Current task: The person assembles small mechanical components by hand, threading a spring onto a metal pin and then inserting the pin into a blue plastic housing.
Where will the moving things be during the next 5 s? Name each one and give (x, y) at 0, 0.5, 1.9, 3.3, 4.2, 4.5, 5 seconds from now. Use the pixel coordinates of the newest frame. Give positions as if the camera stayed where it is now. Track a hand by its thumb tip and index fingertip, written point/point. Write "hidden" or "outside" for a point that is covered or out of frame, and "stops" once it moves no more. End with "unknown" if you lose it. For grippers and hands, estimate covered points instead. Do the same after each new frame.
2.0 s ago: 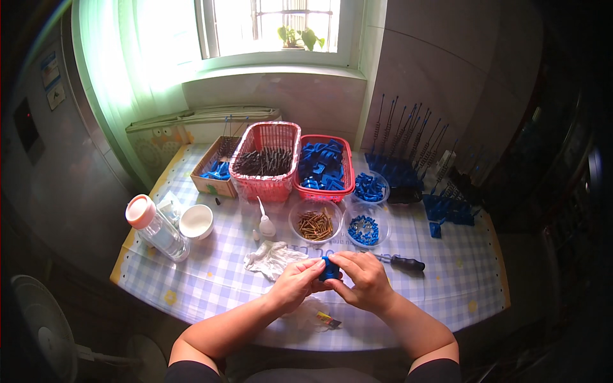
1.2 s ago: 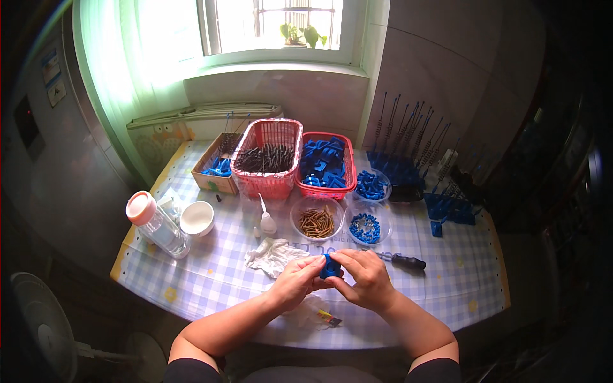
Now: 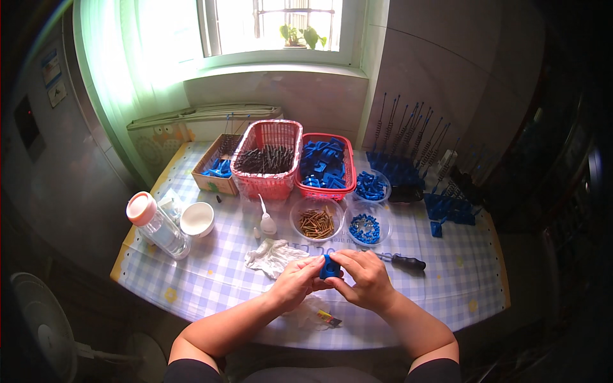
left hand: (320, 258)/(335, 262) (320, 260)/(335, 264) (311, 245)/(336, 255) (314, 250)/(336, 259) unknown

